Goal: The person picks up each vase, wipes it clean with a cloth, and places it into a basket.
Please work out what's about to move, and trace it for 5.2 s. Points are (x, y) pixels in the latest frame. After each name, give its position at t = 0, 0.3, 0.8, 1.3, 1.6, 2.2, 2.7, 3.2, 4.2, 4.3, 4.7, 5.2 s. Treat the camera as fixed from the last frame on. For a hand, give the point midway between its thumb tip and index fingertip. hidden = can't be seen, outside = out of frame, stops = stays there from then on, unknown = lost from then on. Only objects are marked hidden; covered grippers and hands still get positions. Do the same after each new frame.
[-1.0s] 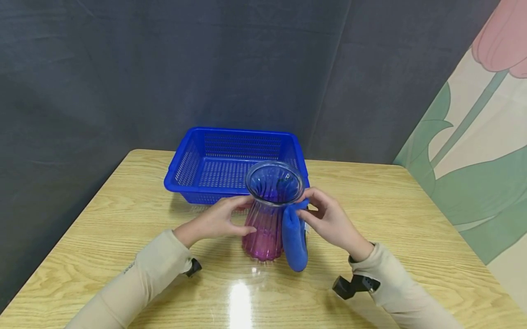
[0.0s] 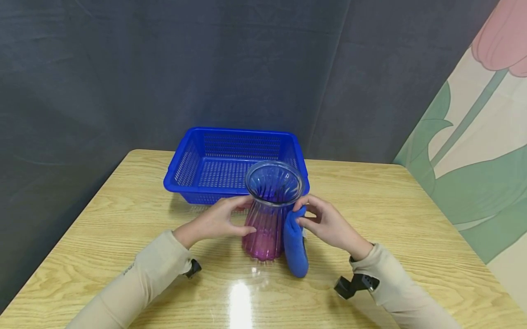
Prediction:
blue cloth: (296, 240) (295, 241) (296, 237) (296, 232) (301, 226) (297, 229) (294, 234) (295, 237) (297, 240) stops
right hand: (301, 217) (301, 216) (302, 211) (309, 200) (315, 195) (310, 199) (304, 205) (303, 211) (303, 214) stops

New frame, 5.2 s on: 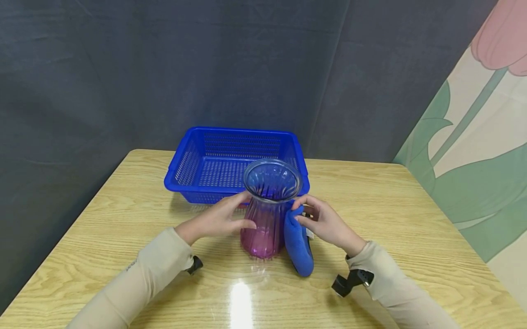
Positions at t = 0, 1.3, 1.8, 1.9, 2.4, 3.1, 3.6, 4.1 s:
blue cloth: (297, 240) (295, 233) (302, 222) (301, 222) (299, 225) (293, 231) (292, 232) (292, 236)
right hand: (301, 214) (305, 200) (316, 190) (315, 191) (312, 192) (304, 201) (302, 203) (301, 210)

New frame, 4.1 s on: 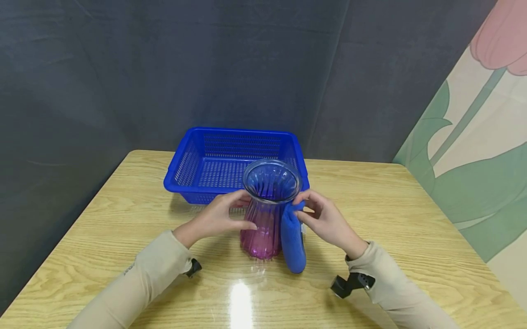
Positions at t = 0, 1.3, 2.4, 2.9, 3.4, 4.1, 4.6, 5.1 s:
right hand: (301, 210) (304, 202) (307, 198) (301, 205) (301, 210) (301, 212) (301, 210) (302, 204)

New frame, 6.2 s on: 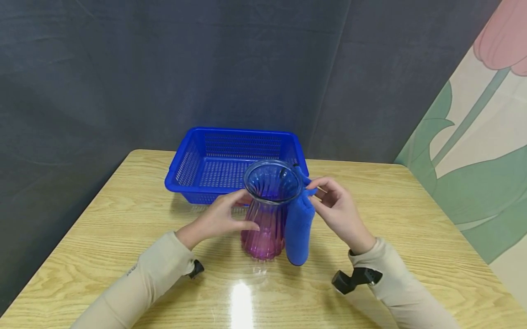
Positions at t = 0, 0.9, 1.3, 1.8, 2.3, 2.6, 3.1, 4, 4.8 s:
blue cloth: (300, 226) (293, 233) (293, 236) (294, 238) (294, 235) (294, 233) (299, 226) (293, 231) (293, 234)
right hand: (313, 194) (302, 205) (302, 210) (302, 212) (303, 207) (304, 203) (314, 193) (305, 201) (302, 207)

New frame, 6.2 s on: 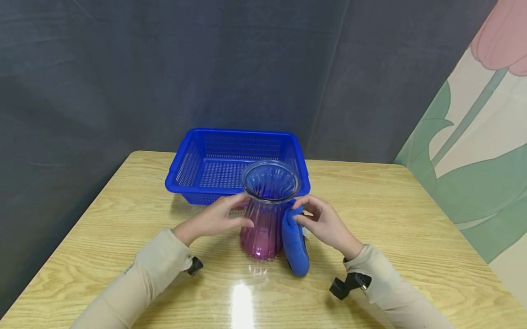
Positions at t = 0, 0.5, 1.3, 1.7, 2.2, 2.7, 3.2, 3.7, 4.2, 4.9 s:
blue cloth: (295, 240) (293, 237) (294, 232) (297, 229) (299, 226) (294, 231) (292, 233) (292, 234) (292, 237) (294, 240)
right hand: (300, 214) (300, 208) (304, 199) (309, 195) (313, 193) (308, 198) (303, 202) (301, 206) (300, 210) (301, 212)

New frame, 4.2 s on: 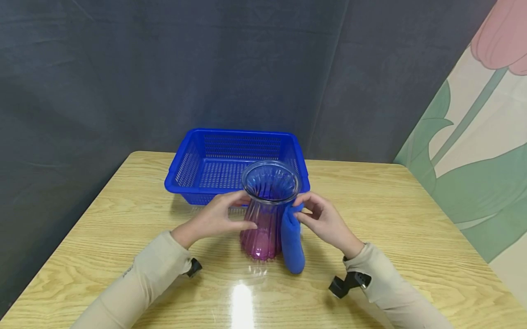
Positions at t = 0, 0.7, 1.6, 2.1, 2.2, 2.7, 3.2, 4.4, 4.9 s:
blue cloth: (292, 238) (294, 240) (293, 233) (300, 225) (300, 225) (293, 230) (291, 234) (294, 240) (293, 240)
right hand: (300, 210) (301, 212) (304, 201) (314, 193) (314, 193) (306, 199) (300, 205) (299, 216) (299, 216)

